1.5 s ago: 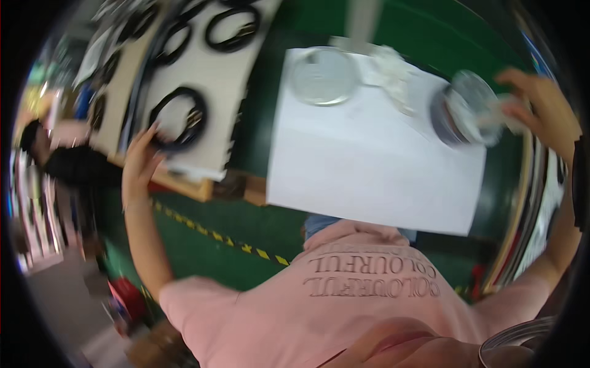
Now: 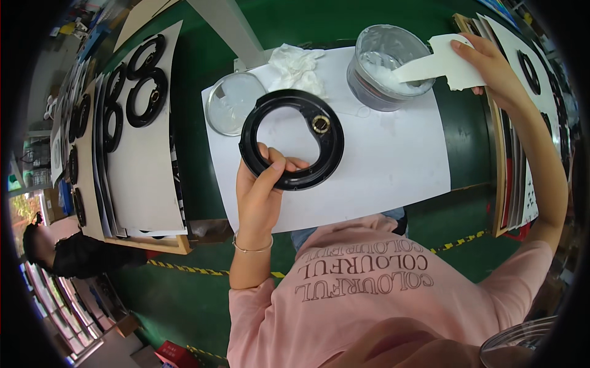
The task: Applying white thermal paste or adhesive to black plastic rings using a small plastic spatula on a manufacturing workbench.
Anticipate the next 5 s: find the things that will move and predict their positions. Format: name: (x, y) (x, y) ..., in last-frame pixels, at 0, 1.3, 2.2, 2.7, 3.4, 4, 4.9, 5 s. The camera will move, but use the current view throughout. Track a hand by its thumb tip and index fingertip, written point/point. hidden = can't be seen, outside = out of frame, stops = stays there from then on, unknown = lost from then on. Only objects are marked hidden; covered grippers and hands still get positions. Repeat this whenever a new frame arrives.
black plastic ring with brass insert: (292, 140) (301, 133) (291, 136) (298, 140) (306, 134) (309, 130) (304, 131) (304, 131)
white plastic spatula: (441, 63) (440, 123) (436, 144) (480, 85) (456, 64) (421, 129) (437, 134) (439, 137)
left hand: (278, 163)/(270, 153) (282, 158)/(278, 148) (276, 162)/(269, 149) (291, 167)/(281, 158) (295, 159)/(284, 152) (291, 151)/(287, 139) (286, 154)/(280, 142) (286, 152)/(280, 141)
right hand: (455, 44)/(451, 40) (462, 131)/(451, 123) (440, 175)/(438, 168) (505, 80)/(503, 67) (482, 52)/(477, 57) (442, 162)/(432, 147) (457, 168)/(448, 155) (459, 171)/(451, 159)

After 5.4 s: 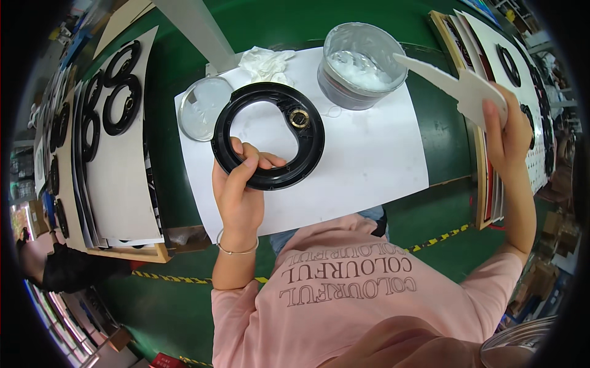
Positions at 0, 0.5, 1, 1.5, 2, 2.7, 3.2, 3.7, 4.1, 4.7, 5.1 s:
black plastic ring with brass insert: (268, 136) (264, 139) (267, 139) (273, 136) (274, 135) (293, 125) (297, 129) (288, 130) (274, 128) (282, 132) (287, 132)
white plastic spatula: (456, 87) (420, 81) (410, 92) (446, 65) (427, 75) (406, 123) (402, 136) (430, 80) (434, 125) (421, 124) (419, 122)
left hand: (249, 160)/(243, 148) (246, 162)/(241, 150) (250, 161)/(243, 149) (258, 160)/(250, 149) (258, 158)/(252, 146) (246, 128)/(261, 120) (250, 128)/(267, 121) (253, 137)/(262, 127) (245, 142)/(250, 129) (269, 163)/(265, 151) (275, 165)/(270, 154)
right hand: (485, 105)/(484, 87) (447, 115)/(437, 101) (440, 138)/(426, 119) (480, 91)/(471, 61) (452, 55)/(443, 47) (446, 143)/(452, 135) (443, 155)/(438, 159) (466, 110)/(462, 96) (458, 156)/(452, 142) (459, 137)/(460, 110) (456, 135)/(457, 105)

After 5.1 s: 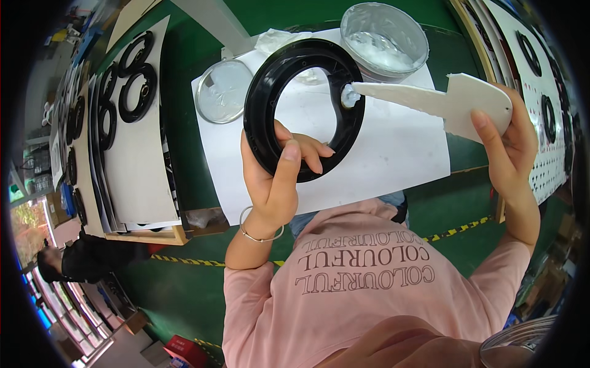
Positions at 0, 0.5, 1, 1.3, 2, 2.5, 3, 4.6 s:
black plastic ring with brass insert: (304, 109) (310, 111) (306, 105) (297, 105) (310, 107) (312, 104) (311, 100) (317, 99)
white plastic spatula: (441, 103) (437, 101) (472, 96) (446, 105) (440, 117) (427, 113) (415, 108) (435, 102)
left hand: (292, 144)/(287, 133) (296, 144)/(291, 131) (280, 132)/(281, 119) (269, 127)/(271, 114) (284, 130)/(286, 116) (304, 136)/(298, 123) (305, 132)/(298, 120) (306, 127)/(303, 116)
right hand: (479, 118)/(480, 87) (479, 115)/(477, 93) (495, 112)/(491, 95) (470, 137)/(462, 127) (485, 135)/(478, 122) (460, 133)/(456, 118) (445, 115)/(438, 95) (472, 118)/(473, 93)

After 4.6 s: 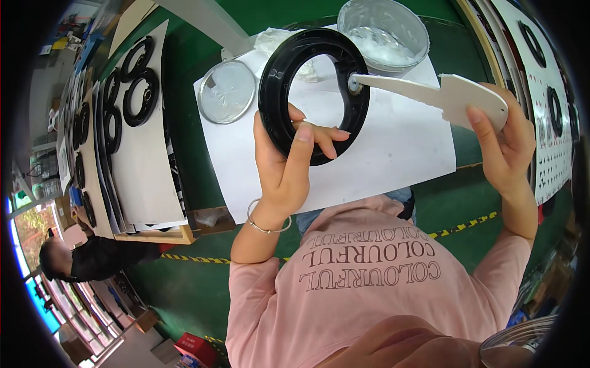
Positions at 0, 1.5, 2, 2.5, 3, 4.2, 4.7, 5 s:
black plastic ring with brass insert: (314, 98) (318, 97) (317, 97) (316, 98) (314, 101) (306, 102) (298, 105) (305, 108)
white plastic spatula: (436, 97) (428, 121) (431, 118) (422, 120) (454, 63) (481, 83) (462, 103) (466, 82)
left hand: (304, 126)/(301, 115) (276, 108)/(286, 97) (276, 108)/(285, 97) (274, 108)/(285, 95) (281, 112)/(287, 99) (265, 115)/(275, 101) (257, 119)/(268, 105) (262, 121)/(273, 107)
right hand: (475, 112)/(475, 86) (456, 153)/(457, 149) (456, 153)/(455, 149) (456, 151)/(454, 151) (483, 81)/(483, 58) (497, 115)/(498, 100) (478, 118)/(474, 106) (484, 106)/(486, 90)

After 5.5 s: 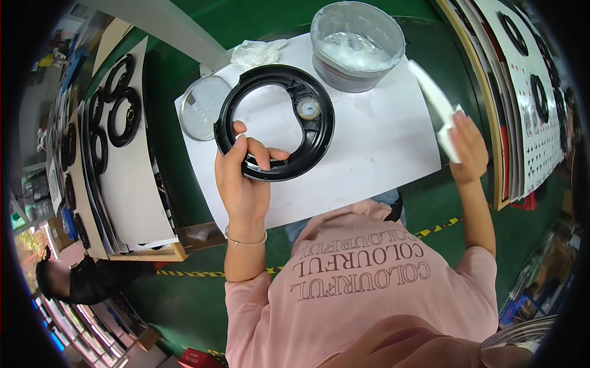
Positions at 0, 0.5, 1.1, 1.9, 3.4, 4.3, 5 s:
white plastic spatula: (442, 109) (434, 94) (401, 127) (400, 126) (397, 122) (385, 119) (382, 108)
left hand: (234, 140)/(243, 125) (247, 143)/(252, 129) (268, 149)/(267, 136) (276, 150)/(273, 138) (263, 145)/(261, 131) (258, 141)/(257, 127) (269, 144)/(263, 132)
right hand: (453, 135)/(450, 123) (466, 114)/(463, 94) (434, 144)/(433, 130) (436, 143)/(431, 131) (429, 158)/(425, 142) (422, 151)/(419, 137) (417, 110)/(409, 93)

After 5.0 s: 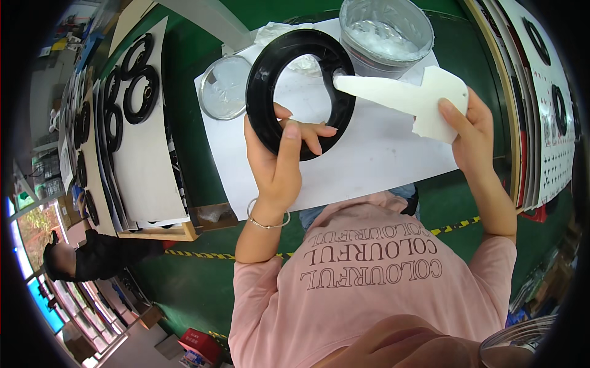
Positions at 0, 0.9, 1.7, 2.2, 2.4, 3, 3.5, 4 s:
black plastic ring with brass insert: (301, 95) (305, 99) (308, 99) (307, 99) (306, 99) (305, 97) (308, 97) (313, 98)
white plastic spatula: (408, 98) (417, 115) (445, 96) (450, 44) (433, 27) (446, 39) (446, 50) (424, 99)
left hand: (292, 124)/(287, 112) (266, 111)/(275, 98) (273, 111)/(279, 98) (273, 112)/(279, 98) (272, 113)/(278, 99) (269, 111)/(276, 96) (271, 109)/(278, 94) (270, 106)/(281, 93)
right hand: (443, 105)/(436, 86) (442, 148)/(440, 137) (489, 116)/(479, 101) (485, 71)/(483, 50) (469, 41)/(465, 19) (479, 45)/(475, 27) (486, 57)/(478, 36) (460, 123)/(455, 108)

